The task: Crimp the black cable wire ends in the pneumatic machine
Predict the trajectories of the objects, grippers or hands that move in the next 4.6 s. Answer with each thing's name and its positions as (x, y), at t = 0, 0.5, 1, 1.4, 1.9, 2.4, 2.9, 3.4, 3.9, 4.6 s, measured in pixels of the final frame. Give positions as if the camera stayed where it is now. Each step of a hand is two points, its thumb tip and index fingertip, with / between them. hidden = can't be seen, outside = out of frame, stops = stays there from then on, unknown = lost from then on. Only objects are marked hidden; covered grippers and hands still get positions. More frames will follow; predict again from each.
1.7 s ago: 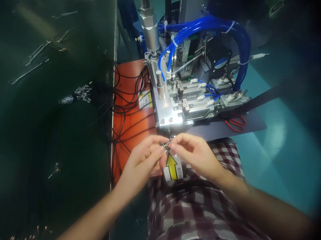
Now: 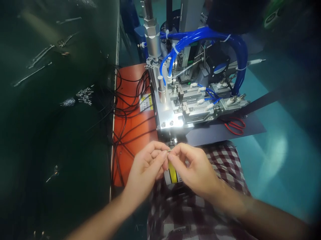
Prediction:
black cable with stripped wire ends: (167, 152) (166, 153) (168, 152) (169, 151) (169, 152) (172, 157) (175, 164) (172, 154) (172, 147) (172, 149)
left hand: (169, 150)/(169, 151) (168, 149)/(166, 157) (169, 149)/(167, 155) (171, 150)/(168, 155) (169, 150)/(168, 155) (173, 157)/(170, 160) (177, 164)/(174, 165) (175, 155)/(171, 160) (173, 145)/(171, 150) (174, 147)/(170, 152)
right hand: (170, 155)/(171, 164) (170, 155)/(171, 162) (172, 152)/(173, 158) (174, 149)/(174, 153) (171, 152)/(172, 155) (175, 158)/(176, 162) (181, 166)/(180, 170) (178, 152)/(178, 156) (174, 147)/(175, 151) (175, 148)/(176, 152)

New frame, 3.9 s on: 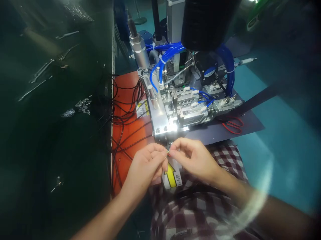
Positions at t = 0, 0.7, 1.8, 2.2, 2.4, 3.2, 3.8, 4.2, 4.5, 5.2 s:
black cable with stripped wire ends: (168, 153) (167, 154) (166, 155) (167, 153) (167, 153) (172, 146) stops
left hand: (168, 151)/(167, 156) (169, 152)/(166, 158) (167, 155)/(165, 159) (167, 153)/(166, 160) (168, 153)/(166, 161) (163, 155)/(170, 148) (159, 154)/(169, 145) (160, 154)/(170, 145) stops
right hand: (170, 152)/(171, 156) (171, 154)/(172, 157) (170, 155)/(172, 159) (171, 151)/(174, 156) (172, 151)/(174, 157) (176, 143)/(181, 149) (175, 142)/(177, 148) stops

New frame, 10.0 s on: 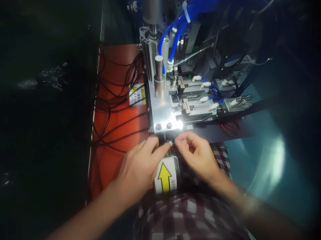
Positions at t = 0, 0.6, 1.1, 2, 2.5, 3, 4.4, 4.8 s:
right hand: (178, 142)/(177, 145) (177, 139)/(176, 143) (175, 142)/(175, 145) (175, 143)/(179, 152) (178, 146)/(178, 151) (175, 138)/(177, 149) (178, 136)/(178, 146) (175, 137)/(177, 146)

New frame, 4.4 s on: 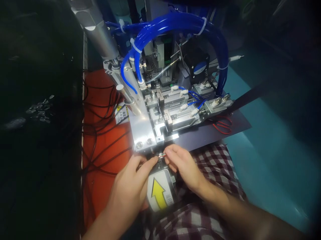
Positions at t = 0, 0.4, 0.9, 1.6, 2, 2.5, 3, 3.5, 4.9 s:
black cable with stripped wire ends: (160, 157) (160, 158) (140, 172) (159, 166) (161, 166) (123, 177) (112, 147) (104, 161) (114, 167)
left hand: (147, 169)/(156, 159) (147, 168)/(157, 160) (122, 176)/(131, 170) (151, 172)/(161, 161) (146, 174)/(156, 162) (99, 195)/(121, 173) (106, 147)/(117, 140) (100, 164)/(114, 152) (148, 220)/(156, 197)
right hand: (165, 149)/(168, 159) (162, 150)/(167, 159) (162, 155)/(167, 162) (161, 157)/(168, 162) (161, 157)/(168, 163) (165, 156)/(168, 161) (199, 171)/(194, 177) outside (164, 211)/(161, 194)

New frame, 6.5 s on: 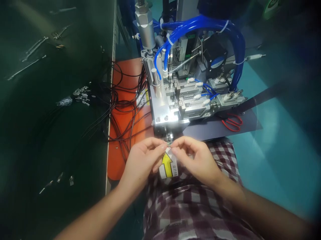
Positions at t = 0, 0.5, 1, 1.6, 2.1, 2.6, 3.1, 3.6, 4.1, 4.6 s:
left hand: (168, 144)/(167, 150) (169, 145)/(168, 149) (170, 147)/(168, 150) (173, 152)/(169, 155) (171, 150)/(168, 154) (170, 149)/(168, 153) (168, 146)/(165, 151) (167, 145)/(164, 151) (163, 143)/(163, 148) (167, 146)/(165, 152)

